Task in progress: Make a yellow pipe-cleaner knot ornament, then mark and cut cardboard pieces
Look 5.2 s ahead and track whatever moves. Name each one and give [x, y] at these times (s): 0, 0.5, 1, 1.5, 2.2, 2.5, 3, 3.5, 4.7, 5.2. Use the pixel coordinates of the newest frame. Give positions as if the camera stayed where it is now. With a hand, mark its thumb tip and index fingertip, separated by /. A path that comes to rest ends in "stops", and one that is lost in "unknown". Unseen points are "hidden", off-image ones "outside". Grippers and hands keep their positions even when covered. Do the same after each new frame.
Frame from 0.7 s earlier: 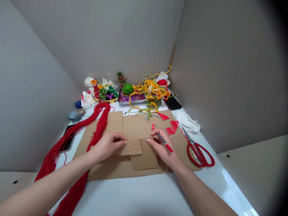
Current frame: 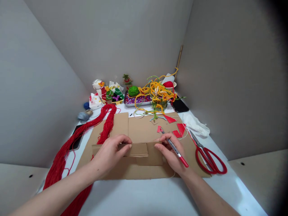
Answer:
red and grey marker pen: [176, 151] [179, 157] [179, 158] [179, 157] [186, 142] [184, 146] [178, 151] [197, 144] [191, 144] [191, 145]
square cardboard piece: [150, 155] [148, 153] [148, 153] [148, 151] [152, 127] [154, 126] [152, 123] [159, 122] [156, 125] [157, 126]
long cardboard strip: [122, 150] [117, 153] [117, 153] [117, 152] [151, 161] [154, 157] [141, 150] [131, 149] stops
left hand: [129, 145]/[130, 147] [127, 153]/[128, 154] [126, 153]/[128, 156] [127, 152]/[128, 155] [149, 154]/[147, 156] [155, 148]/[152, 148] [142, 138]/[140, 137] [140, 144]/[141, 145] stops
right hand: [157, 144]/[161, 142] [160, 152]/[166, 151] [160, 151]/[166, 151] [159, 150]/[165, 148] [169, 135]/[175, 134] [169, 139]/[176, 137] [157, 147]/[162, 139] [172, 132]/[179, 134] [170, 135]/[176, 136] [169, 135]/[176, 137]

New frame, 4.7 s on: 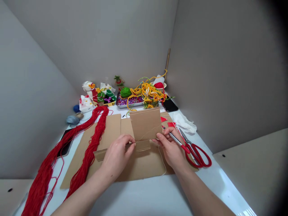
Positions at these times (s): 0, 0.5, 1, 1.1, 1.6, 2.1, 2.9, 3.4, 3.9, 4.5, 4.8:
red and grey marker pen: [178, 142] [178, 142] [178, 141] [178, 141] [178, 141] [177, 141] [165, 138] [157, 148] [160, 143] [159, 147] [157, 148]
square cardboard piece: [146, 125] [146, 126] [147, 126] [147, 126] [148, 126] [146, 126] [141, 140] [142, 167] [138, 153] [138, 164] [138, 165]
long cardboard strip: [123, 150] [121, 150] [120, 150] [120, 150] [120, 150] [120, 151] [117, 147] [119, 141] stops
left hand: [133, 145]/[134, 147] [131, 144]/[133, 147] [131, 145]/[132, 147] [131, 144]/[132, 147] [131, 144]/[132, 146] [131, 144]/[133, 147] [122, 135]/[122, 133] [131, 144]/[134, 146] [128, 151]/[128, 149] [134, 158]/[136, 153] [135, 157]/[137, 152]
right hand: [159, 134]/[165, 135] [158, 134]/[165, 135] [158, 135]/[165, 136] [158, 135]/[165, 136] [158, 135]/[165, 136] [157, 134]/[164, 136] [158, 137]/[159, 135] [151, 151]/[149, 147] [150, 141]/[154, 141] [145, 147]/[151, 145] [144, 148]/[149, 147]

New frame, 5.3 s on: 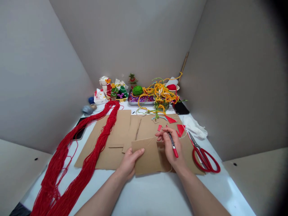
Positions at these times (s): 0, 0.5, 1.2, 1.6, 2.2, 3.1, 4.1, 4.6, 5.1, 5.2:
red and grey marker pen: [172, 143] [170, 151] [162, 155] stops
right hand: [165, 134]/[162, 132] [154, 147]/[152, 143] [150, 148]/[152, 149] stops

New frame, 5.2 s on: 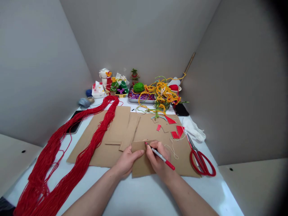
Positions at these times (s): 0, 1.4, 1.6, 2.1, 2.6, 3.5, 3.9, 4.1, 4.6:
red and grey marker pen: [161, 157] [161, 156] [161, 156] [161, 156] [161, 156] [161, 156] [161, 155] [161, 156] [171, 150]
right hand: [149, 148]/[151, 150] [149, 148]/[151, 150] [149, 147]/[151, 150] [149, 147]/[151, 150] [149, 147]/[151, 150] [149, 147]/[151, 150] [149, 147]/[151, 150] [149, 147]/[151, 149] [165, 139]/[163, 135]

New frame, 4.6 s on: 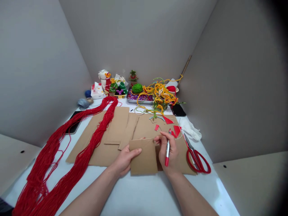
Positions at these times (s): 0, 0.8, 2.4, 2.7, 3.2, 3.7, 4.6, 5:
red and grey marker pen: [168, 149] [169, 140] [162, 142] [163, 142] [158, 147] [154, 148] stops
square cardboard piece: [143, 157] [147, 149] stops
left hand: [142, 150]/[143, 144] [138, 145]/[142, 142] [136, 151]/[135, 137] [136, 152]/[138, 140] [144, 159]/[147, 152] [143, 157]/[146, 150] [127, 144]/[124, 134] [126, 142]/[121, 131]
right hand: [162, 138]/[160, 134] [160, 133]/[164, 135] [156, 139]/[159, 137] [158, 137]/[161, 135] [152, 143]/[152, 142] [148, 148]/[147, 140] stops

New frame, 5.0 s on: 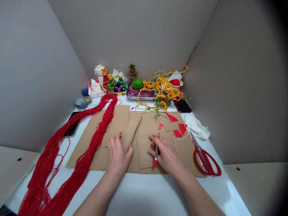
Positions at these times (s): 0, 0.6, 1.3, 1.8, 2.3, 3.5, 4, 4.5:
red and grey marker pen: [157, 151] [194, 138] [202, 141] [204, 140] [185, 153] [173, 144] [160, 148] [162, 146]
long cardboard strip: [132, 131] [157, 143] [153, 142] [152, 145] [140, 152] [120, 164] [122, 164] [123, 164]
left hand: [128, 145]/[122, 133] [140, 157]/[141, 143] [134, 146]/[135, 141] [133, 148]/[136, 144] [118, 135]/[118, 132] [125, 145]/[119, 138] [127, 146]/[122, 139] [128, 146]/[122, 139]
right hand: [151, 151]/[149, 140] [176, 133]/[184, 134] [179, 133]/[190, 133] [180, 133]/[190, 134] [168, 151]/[175, 148] [163, 144]/[166, 141] [154, 156]/[154, 147] [154, 150]/[155, 143]

